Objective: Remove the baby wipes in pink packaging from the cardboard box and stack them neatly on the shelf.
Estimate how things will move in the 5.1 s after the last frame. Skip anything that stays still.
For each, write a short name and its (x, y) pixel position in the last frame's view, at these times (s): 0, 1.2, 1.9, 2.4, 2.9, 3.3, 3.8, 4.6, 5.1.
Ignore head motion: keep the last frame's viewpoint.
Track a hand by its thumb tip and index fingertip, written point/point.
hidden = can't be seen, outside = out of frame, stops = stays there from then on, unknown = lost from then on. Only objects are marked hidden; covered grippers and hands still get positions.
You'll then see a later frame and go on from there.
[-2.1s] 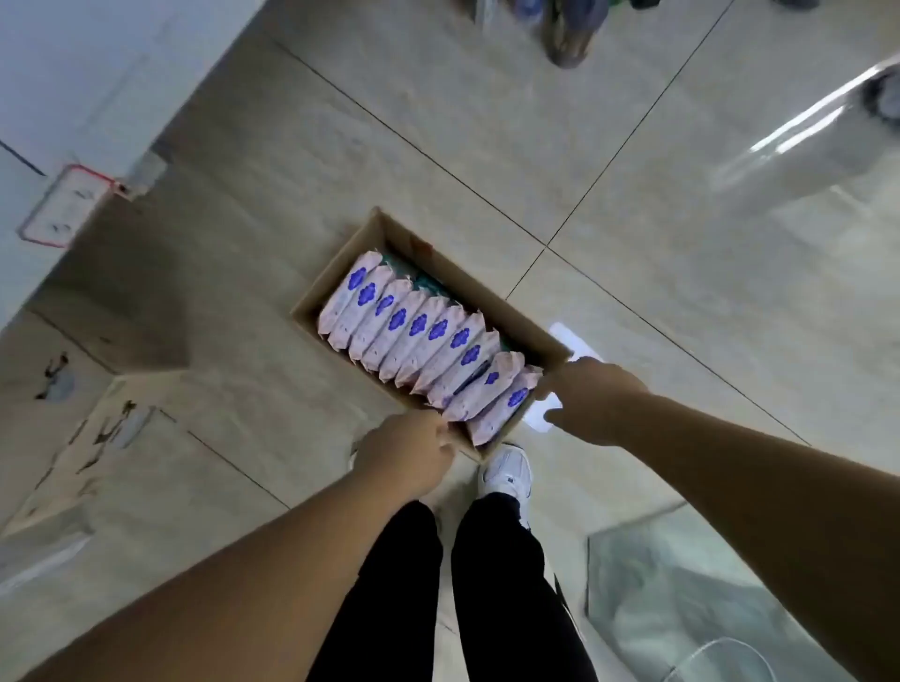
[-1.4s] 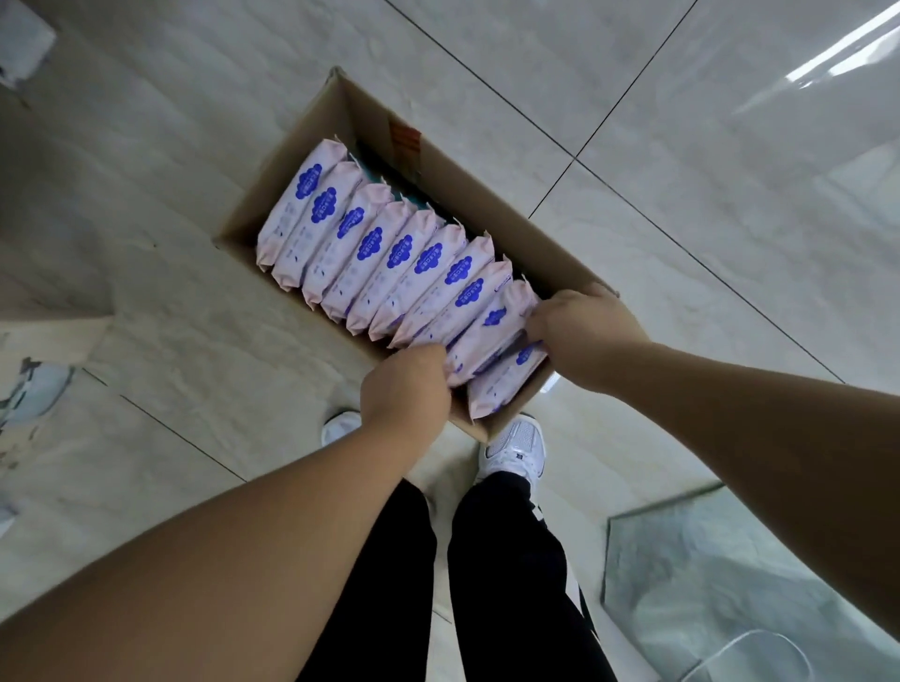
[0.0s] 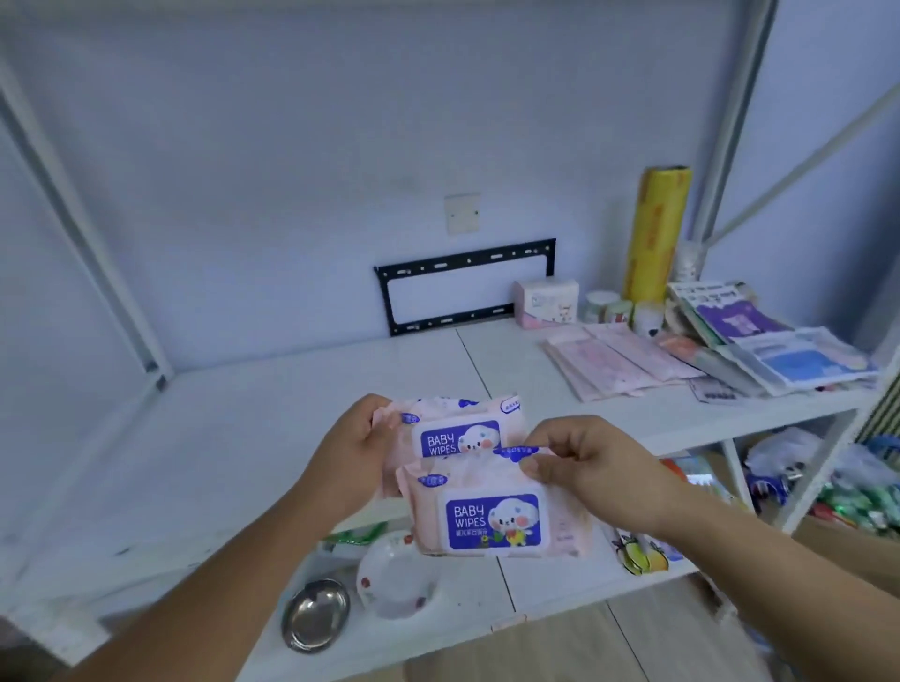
pink baby wipes pack: (492, 506) (258, 385) (231, 364) (230, 364) (231, 359) stops
pink baby wipes pack: (453, 433) (244, 355) (232, 339) stops
left hand: (394, 410)/(401, 426) (206, 349)/(211, 354) (197, 336)/(204, 333) (206, 336)/(212, 336) (203, 338)/(206, 341) (208, 334)/(209, 335) (334, 388)/(338, 392) outside outside
right hand: (530, 460)/(525, 473) (269, 357)/(266, 362) (244, 344)/(239, 346) (248, 340)/(248, 340) (252, 335)/(257, 336) (277, 332)/(290, 338) (384, 388)/(383, 392) outside outside

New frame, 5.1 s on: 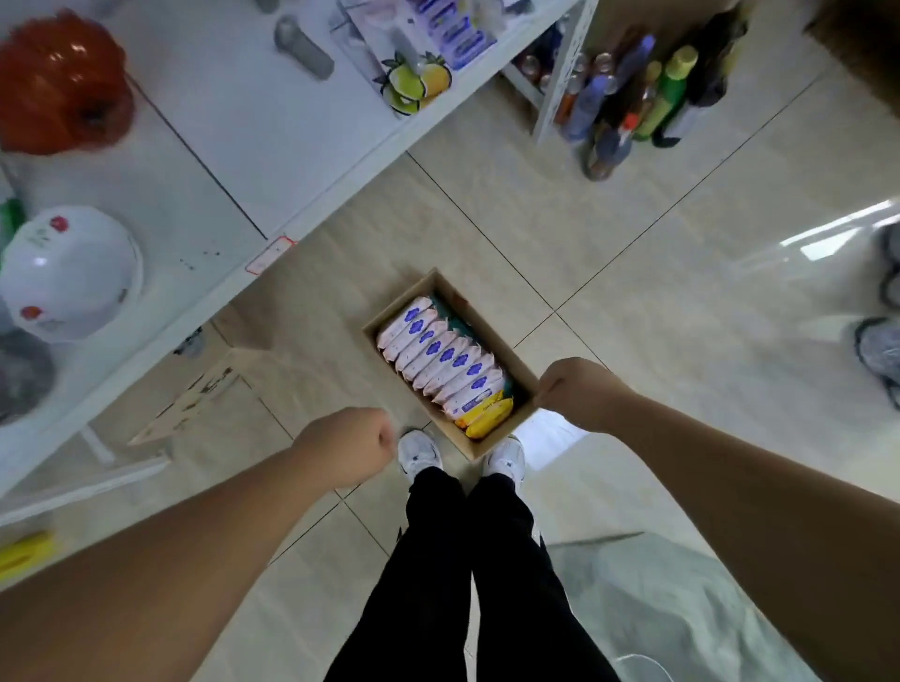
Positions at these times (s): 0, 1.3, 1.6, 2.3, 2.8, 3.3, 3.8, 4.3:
pink baby wipes pack: (474, 392) (482, 391) (503, 372) hidden hidden hidden hidden hidden
pink baby wipes pack: (464, 378) (470, 367) (471, 341) hidden hidden hidden hidden hidden
left hand: (391, 446)/(387, 447) (443, 364)/(443, 369) (436, 320)/(436, 330) unknown
right hand: (544, 398)/(545, 401) (505, 375)/(505, 381) (531, 353)/(535, 363) unknown

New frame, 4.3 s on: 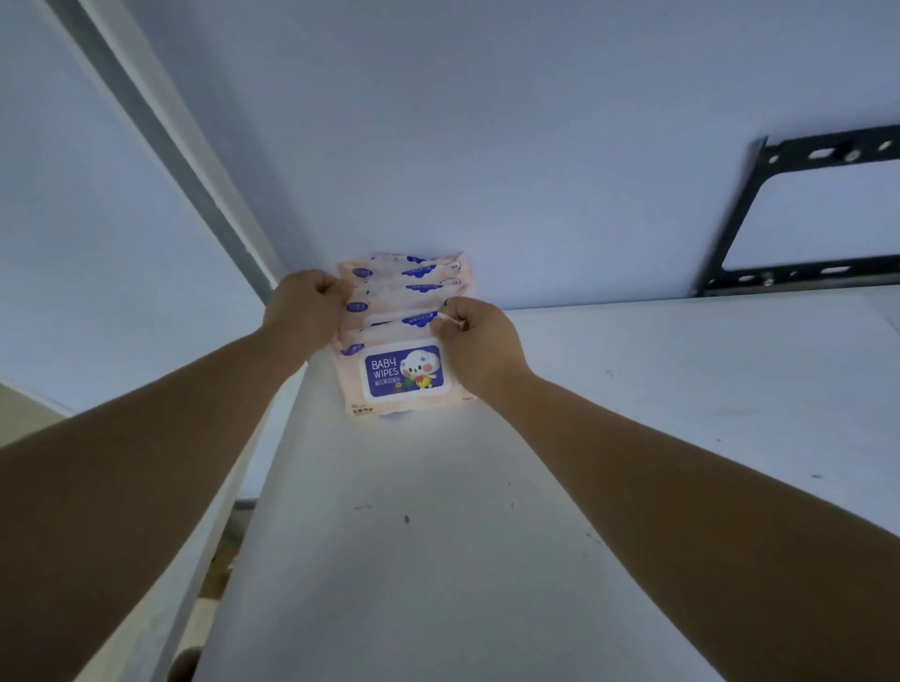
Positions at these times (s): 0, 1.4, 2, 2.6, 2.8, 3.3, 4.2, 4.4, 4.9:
pink baby wipes pack: (402, 366) (398, 343) stops
left hand: (344, 279)/(345, 303) outside unknown
right hand: (444, 320)/(441, 335) outside unknown

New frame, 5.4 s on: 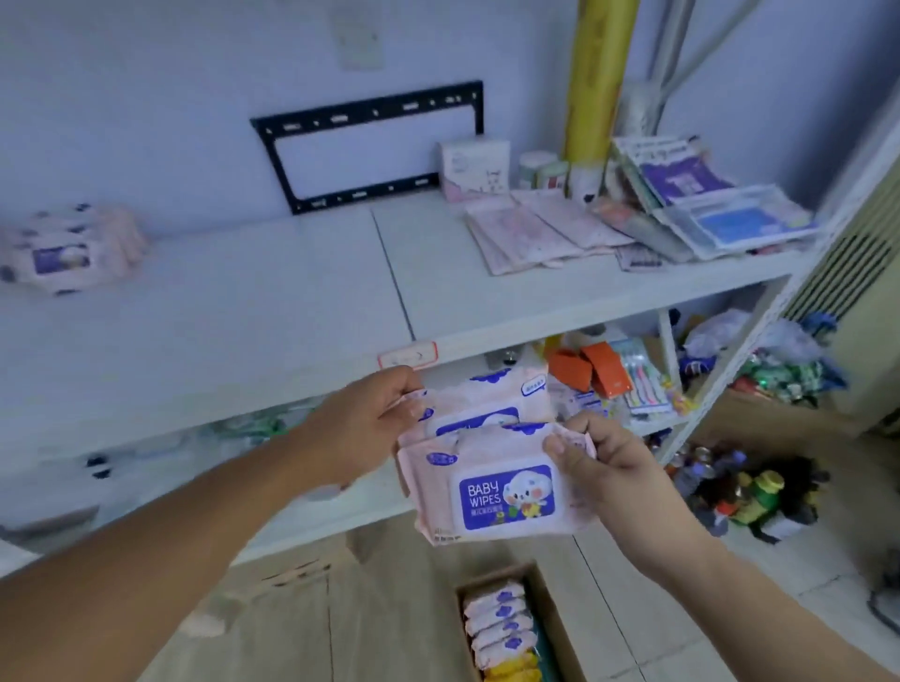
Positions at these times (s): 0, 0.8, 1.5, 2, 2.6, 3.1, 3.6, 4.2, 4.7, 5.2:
pink baby wipes pack: (499, 487) outside (33, 326) (57, 287) stops
pink baby wipes pack: (475, 408) outside (59, 286) (97, 276) (97, 269) (93, 268) stops
left hand: (421, 398)/(424, 410) outside outside (28, 249)/(37, 251) (26, 248)/(34, 255) (21, 243)/(17, 247) (26, 262)/(21, 263) (92, 370)/(92, 372) (288, 460)/(290, 466) (455, 615)/(447, 614)
right hand: (552, 441)/(560, 462) outside/(3, 367) (53, 284)/(69, 291) (61, 246)/(85, 261) (71, 250)/(82, 260) (78, 252)/(96, 257) (118, 264)/(128, 270) (169, 385)/(171, 390) (391, 513)/(391, 514) (578, 656)/(581, 660)

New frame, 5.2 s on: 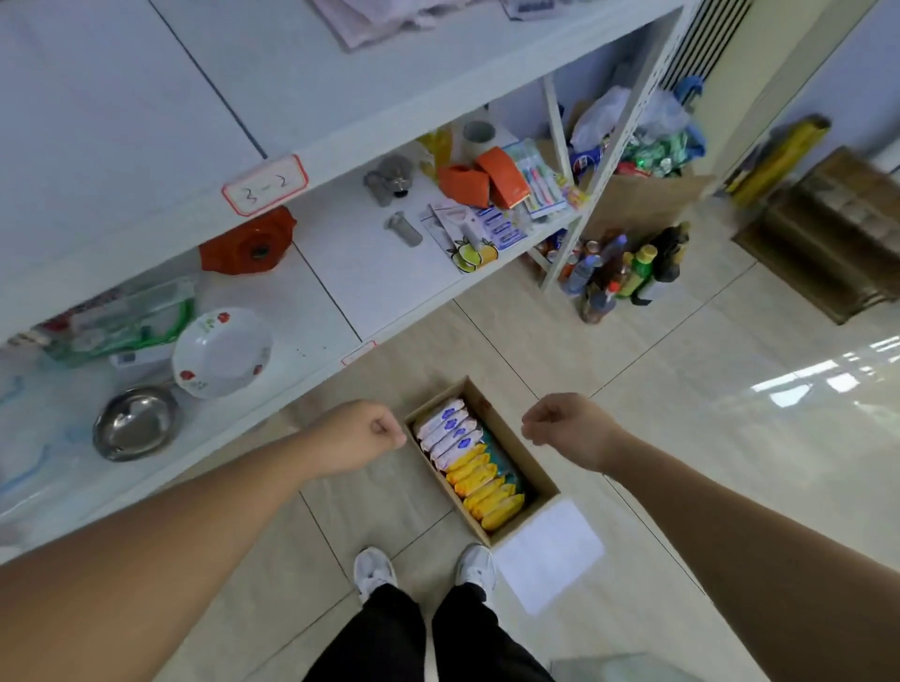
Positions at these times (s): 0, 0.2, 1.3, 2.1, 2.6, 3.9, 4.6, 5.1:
pink baby wipes pack: (458, 449) (458, 449) (460, 444) (463, 445) (473, 404) outside outside outside
pink baby wipes pack: (453, 439) (453, 439) (455, 434) (449, 417) (462, 361) outside outside outside
left hand: (405, 438)/(398, 441) (418, 443)/(413, 445) (445, 452)/(439, 440) (430, 417)/(427, 420) (436, 343)/(431, 350) outside outside outside
right hand: (523, 429)/(526, 431) (526, 435)/(524, 434) (476, 439)/(469, 429) (483, 430)/(485, 434) (506, 384)/(512, 393) outside outside outside

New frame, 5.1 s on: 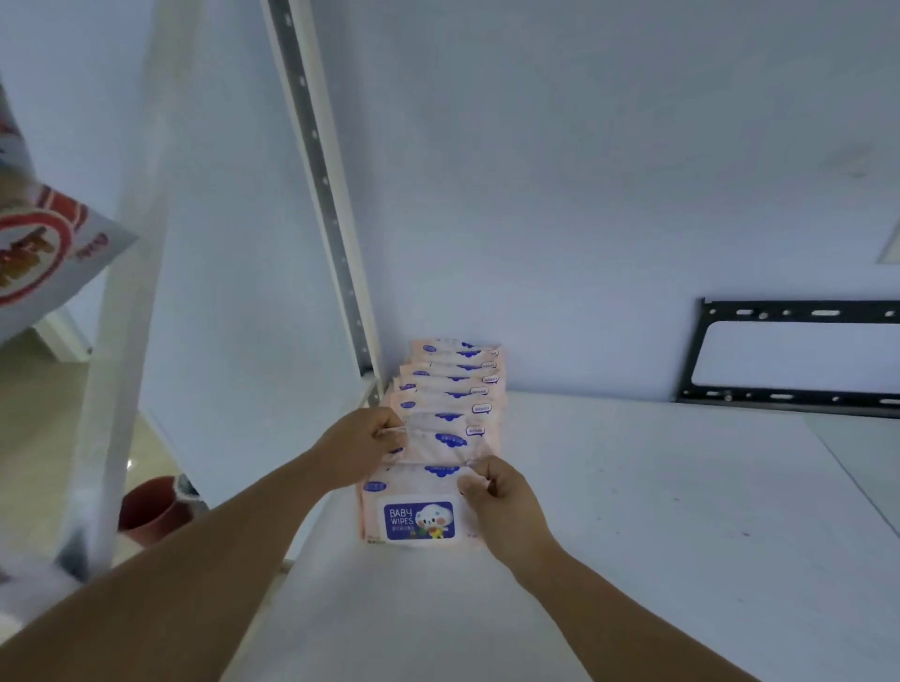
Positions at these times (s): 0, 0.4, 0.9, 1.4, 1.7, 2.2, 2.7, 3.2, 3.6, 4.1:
pink baby wipes pack: (420, 509) (414, 483) (414, 488) (414, 488) (414, 488) (414, 488) hidden hidden hidden hidden
pink baby wipes pack: (433, 449) (431, 429) (430, 435) (430, 435) (430, 435) (430, 435) hidden hidden hidden hidden
left hand: (399, 436)/(396, 445) (399, 411)/(401, 408) (407, 427)/(400, 413) (514, 560)/(512, 561) outside outside outside outside outside outside
right hand: (466, 479)/(475, 497) (461, 451)/(463, 467) (485, 464)/(490, 485) (612, 596)/(616, 618) outside unknown

